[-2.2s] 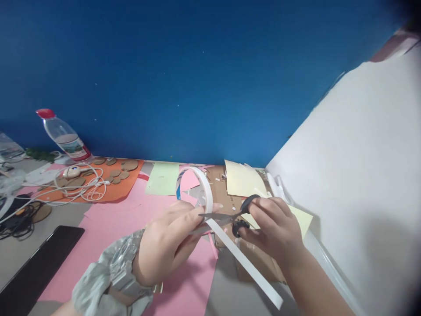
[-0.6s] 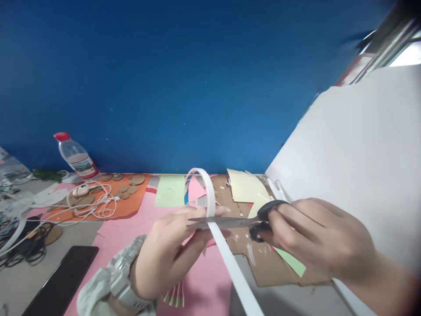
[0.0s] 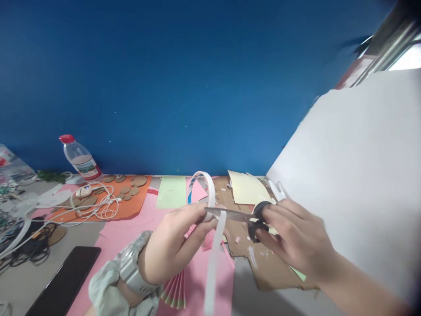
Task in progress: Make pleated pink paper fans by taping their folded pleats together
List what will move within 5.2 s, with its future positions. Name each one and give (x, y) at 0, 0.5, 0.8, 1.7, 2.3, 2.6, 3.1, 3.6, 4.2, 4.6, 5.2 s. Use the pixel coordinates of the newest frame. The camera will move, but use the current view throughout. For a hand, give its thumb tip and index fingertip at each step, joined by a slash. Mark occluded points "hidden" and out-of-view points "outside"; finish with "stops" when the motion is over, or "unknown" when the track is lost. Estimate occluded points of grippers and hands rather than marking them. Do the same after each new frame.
black-handled scissors: (246, 219) (247, 222) (237, 225) (243, 209) (247, 211) stops
white tape roll: (201, 194) (171, 188) (169, 194) stops
white tape strip: (214, 261) (216, 244) (210, 235) (206, 229) (212, 269) (211, 258) (219, 220) (232, 251) (222, 252) (221, 253) (232, 245)
small pleated pink fan: (209, 241) (209, 241) (209, 241) (209, 241) (209, 241) (209, 241) (209, 241) (209, 241) (209, 241) (209, 241) (235, 239)
large pleated pink fan: (175, 287) (175, 287) (175, 287) (175, 287) (175, 287) (175, 287) (175, 287) (175, 271) (172, 251) (170, 250) (169, 264)
left hand: (208, 220)/(221, 224) (181, 190)/(177, 202) (172, 198)/(172, 192) (218, 222)/(212, 218) (223, 276)/(230, 245) (224, 262)/(220, 240) (197, 199)/(207, 213) (186, 242)/(173, 242) (174, 263)/(177, 260) (169, 268)/(173, 262) (205, 240)/(201, 237)
right hand: (260, 222)/(257, 219) (261, 228)/(258, 225) (250, 232)/(246, 228) (252, 214)/(251, 211) (225, 254)/(221, 256) (218, 243)/(224, 248) (234, 235)/(235, 240) (232, 243)/(232, 233) (221, 249)/(224, 254) (220, 252)/(223, 258) (233, 242)/(233, 248)

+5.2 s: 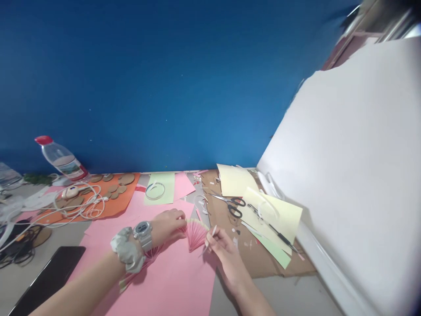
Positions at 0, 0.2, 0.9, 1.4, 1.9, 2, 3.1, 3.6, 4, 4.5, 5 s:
white tape strip: (210, 238) (215, 235) (218, 202) (217, 187) (210, 193) (207, 194) (203, 188) (203, 179) (201, 184) (207, 188) (213, 191)
small pleated pink fan: (195, 234) (196, 235) (191, 194) (176, 182) (176, 181) (175, 183) (180, 204) (186, 197) (186, 198) (178, 211) (192, 200)
left hand: (187, 235)/(185, 232) (187, 234)/(184, 234) (183, 197)/(184, 212) (173, 215)/(174, 235) (176, 216)/(179, 239) (176, 221)/(180, 242) (191, 223)/(197, 204) (196, 217)/(203, 224) (197, 221)/(204, 212) (194, 220)/(203, 210) (197, 220)/(207, 200)
right hand: (210, 236)/(212, 242) (216, 231)/(219, 239) (218, 202)/(219, 215) (209, 192)/(208, 185) (201, 199)/(197, 199) (199, 200)/(195, 201) (199, 192)/(201, 200) (206, 185)/(202, 188) (199, 192)/(200, 195) (197, 196)/(192, 194) (205, 192)/(209, 196)

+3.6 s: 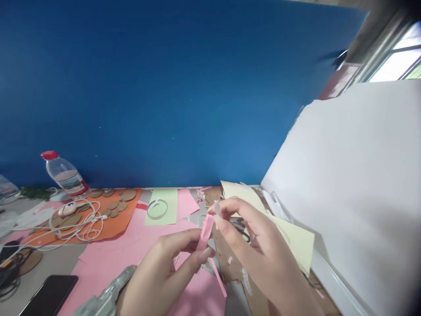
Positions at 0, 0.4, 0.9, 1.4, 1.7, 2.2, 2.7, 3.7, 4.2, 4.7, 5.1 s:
white tape strip: (217, 208) (214, 213) (220, 217) (226, 221) (226, 203) (233, 203) (244, 206) (197, 228) (190, 232) (191, 229) (192, 220)
small pleated pink fan: (205, 234) (206, 237) (201, 256) (210, 237) (211, 234) (209, 221) (209, 224) (190, 213) (191, 220) (190, 224) (189, 220)
left hand: (209, 251)/(216, 258) (211, 256)/(217, 244) (209, 257)/(218, 243) (209, 254)/(219, 228) (202, 253)/(203, 217) (202, 235)/(198, 210) (191, 239)/(187, 218) (175, 209)/(176, 217) (185, 218)/(190, 225) (187, 217)/(190, 227) (189, 213)/(192, 223)
right hand: (221, 216)/(216, 217) (213, 222)/(213, 225) (211, 227)/(206, 225) (218, 221)/(222, 225) (223, 210)/(224, 216) (227, 209)/(230, 213) (234, 213)/(238, 216) (206, 225)/(201, 238) (198, 231)/(197, 247) (200, 234)/(200, 248) (201, 225)/(202, 239)

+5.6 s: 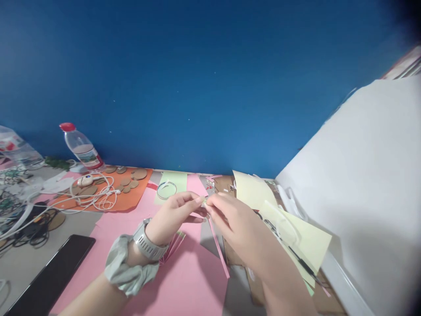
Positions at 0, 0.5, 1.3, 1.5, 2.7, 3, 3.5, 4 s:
small pleated pink fan: (203, 203) (203, 203) (203, 201) (204, 200) (203, 196) stops
left hand: (205, 197)/(205, 207) (206, 197)/(208, 207) (205, 195)/(206, 206) (205, 195)/(207, 207) (202, 194)/(208, 200) (202, 193)/(208, 198) (203, 194)/(204, 200) (200, 193)/(202, 201)
right hand: (214, 205)/(221, 222) (214, 205)/(223, 221) (214, 200)/(219, 218) (215, 201)/(221, 217) (211, 200)/(213, 211) (210, 199)/(211, 211) (209, 201)/(209, 210) (208, 199)/(209, 208)

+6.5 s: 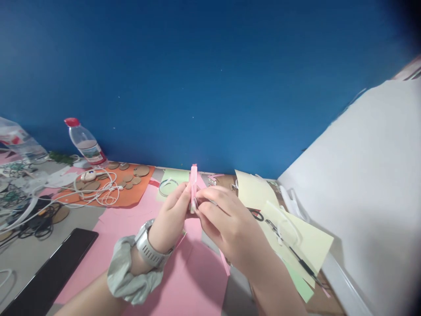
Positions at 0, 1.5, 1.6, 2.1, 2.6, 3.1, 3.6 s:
white tape strip: (195, 195) (191, 204) (191, 204) (190, 202) (192, 198) (210, 202) (220, 188)
small pleated pink fan: (194, 184) (188, 182) (188, 182) (188, 182) (187, 179) (203, 198) (212, 192)
left hand: (193, 186)/(199, 199) (187, 180)/(193, 191) (186, 180)/(193, 191) (188, 181)/(194, 191) (193, 182)/(197, 191) (210, 202)/(214, 198) (212, 196)/(210, 188)
right hand: (202, 212)/(194, 214) (204, 222)/(198, 229) (204, 224)/(197, 231) (201, 227)/(203, 239) (208, 225)/(205, 235) (218, 207)/(213, 215) (230, 197)/(229, 207)

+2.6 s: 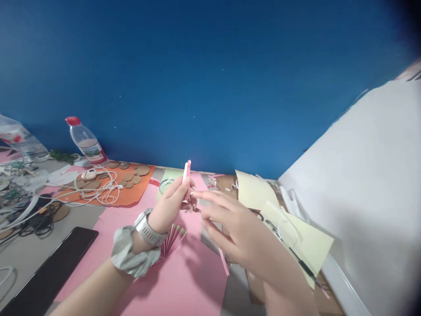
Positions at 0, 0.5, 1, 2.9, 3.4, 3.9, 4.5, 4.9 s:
white tape strip: (191, 195) (210, 198) (219, 184) hidden hidden hidden (243, 172) (255, 190)
small pleated pink fan: (187, 176) (202, 195) (211, 189) (212, 175) (225, 194) (223, 194) (225, 201) (229, 208)
left hand: (193, 179)/(196, 189) (210, 198)/(214, 195) (211, 193)/(210, 186) (190, 181)/(193, 184) (204, 191)/(208, 190) (203, 190)/(205, 193) (215, 199)/(220, 202) (217, 213)/(220, 202)
right hand: (207, 221)/(204, 231) (217, 203)/(212, 211) (229, 193)/(228, 202) (309, 277)/(295, 282) unknown

